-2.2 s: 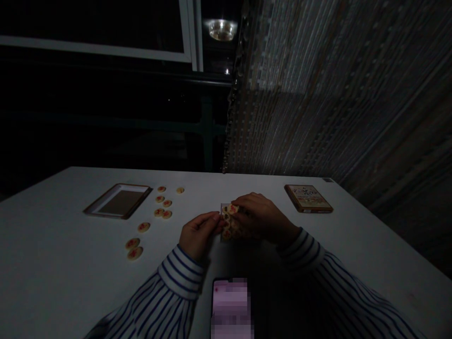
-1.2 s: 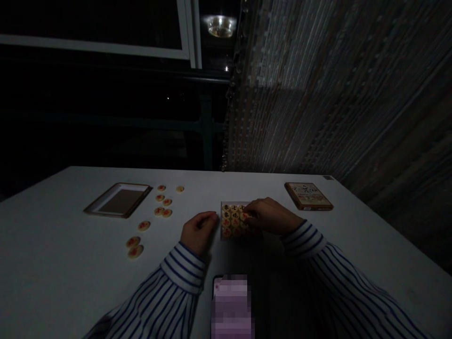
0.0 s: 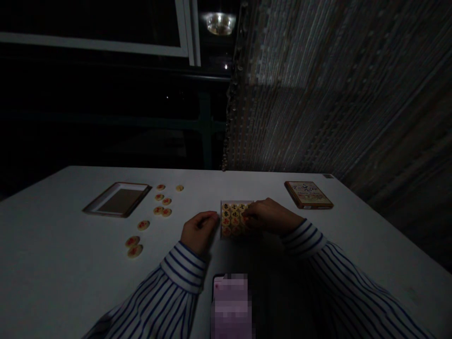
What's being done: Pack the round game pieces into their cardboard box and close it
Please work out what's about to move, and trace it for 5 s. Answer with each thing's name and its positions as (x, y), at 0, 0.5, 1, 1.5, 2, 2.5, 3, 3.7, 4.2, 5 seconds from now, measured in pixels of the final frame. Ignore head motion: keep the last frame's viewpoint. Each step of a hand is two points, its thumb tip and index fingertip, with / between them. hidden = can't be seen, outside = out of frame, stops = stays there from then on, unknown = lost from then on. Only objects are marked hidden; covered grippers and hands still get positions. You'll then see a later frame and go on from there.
left hand: (218, 216)/(217, 215) (220, 216)/(217, 215) (219, 216)/(217, 215) (219, 216)/(217, 216) (220, 217)/(217, 216) (220, 217)/(217, 216) (221, 218)/(219, 217) (225, 227)/(222, 219) (225, 229)/(222, 220) (225, 225)/(222, 220)
right hand: (250, 221)/(250, 223) (249, 221)/(250, 224) (250, 222)/(250, 224) (255, 225)/(246, 223) (250, 234)/(243, 231) (251, 235)/(243, 231) (240, 233)/(238, 231) (241, 233)/(239, 231) (253, 217)/(249, 215) (253, 223)/(251, 224)

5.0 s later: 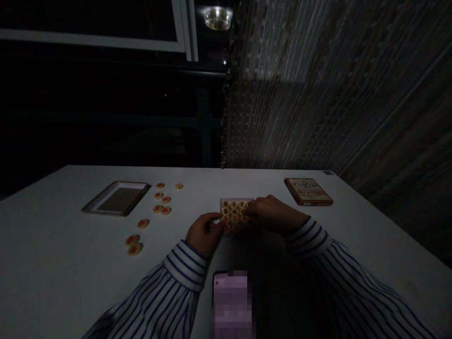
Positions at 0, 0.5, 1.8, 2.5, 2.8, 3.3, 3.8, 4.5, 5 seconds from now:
left hand: (225, 222)/(222, 217) (224, 223)/(221, 216) (222, 221)/(221, 216) (221, 220)/(220, 216) (215, 215)/(216, 216) (193, 220)/(194, 219) (131, 236)/(128, 227) (138, 251)/(130, 245) (139, 250)/(132, 246)
right hand: (253, 220)/(251, 221) (254, 213)/(252, 214) (256, 206)/(255, 208) (257, 200)/(254, 196) (254, 196)/(250, 193) (239, 205)/(232, 203) (200, 215)/(196, 210) (159, 236)/(157, 233) (160, 245)/(157, 240)

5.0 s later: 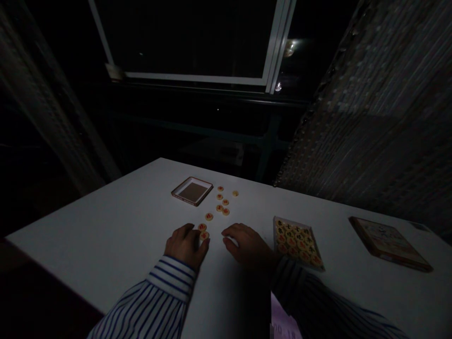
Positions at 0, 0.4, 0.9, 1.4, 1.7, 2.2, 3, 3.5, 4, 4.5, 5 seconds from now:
round wooden game piece with red character: (205, 236) (206, 234) (213, 232) (234, 229) (256, 228) (283, 224) (297, 232) (299, 235) (302, 237) (303, 239) (302, 242)
left hand: (205, 239)/(199, 233) (207, 238)/(203, 229) (211, 238)/(209, 226) (233, 237)/(231, 226) (252, 235)/(250, 223) (281, 230)/(277, 218) (296, 238)/(292, 228) (299, 241)/(293, 232) (296, 236)/(294, 233) stops
right hand: (226, 241)/(222, 235) (227, 240)/(222, 234) (230, 232)/(225, 229) (264, 223)/(254, 218) (286, 231)/(275, 225) (306, 230)/(294, 225) (312, 228)/(305, 226) (307, 239)/(301, 233) (308, 238)/(299, 235) (308, 238)/(297, 236) (307, 240)/(297, 238)

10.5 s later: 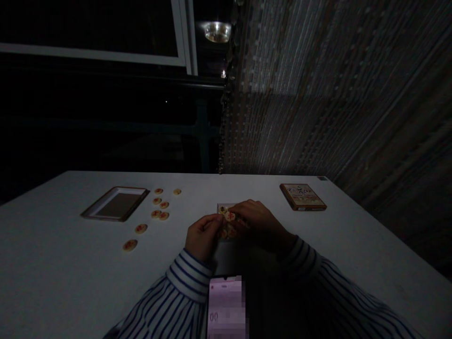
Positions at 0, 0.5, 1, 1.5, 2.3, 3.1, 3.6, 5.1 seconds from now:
round wooden game piece with red character: (230, 217) (241, 211) (248, 214) (251, 218) (250, 220) (250, 221) stops
right hand: (232, 224)/(228, 213) (244, 217)/(239, 207) (251, 217)/(247, 210) (252, 221)/(249, 216) (253, 223)/(248, 217) (253, 225)/(249, 222) (254, 225)/(249, 221) (258, 233)/(256, 230)

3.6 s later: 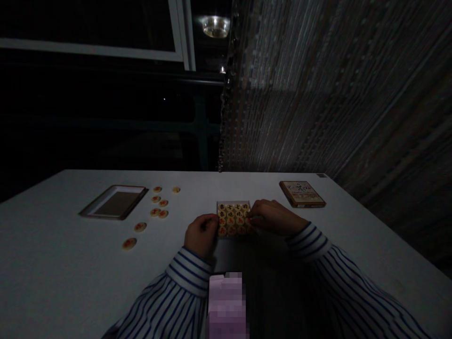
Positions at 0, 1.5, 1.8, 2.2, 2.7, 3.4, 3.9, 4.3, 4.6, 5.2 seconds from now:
left hand: (218, 219)/(218, 218) (218, 219)/(218, 219) (218, 220)/(217, 219) (217, 220)/(218, 219) (216, 218)/(216, 217) (203, 214)/(202, 213) (203, 217)/(205, 216) (203, 222)/(208, 221) (199, 229)/(204, 222) (144, 204)/(146, 195)
right hand: (253, 222)/(249, 219) (257, 230)/(256, 227) (255, 222)/(252, 218) (254, 218)/(254, 221) (254, 204)/(251, 204) (258, 200)/(252, 196) (259, 200)/(252, 197) (252, 206)/(246, 204) (236, 200)/(231, 198) (175, 185)/(170, 188)

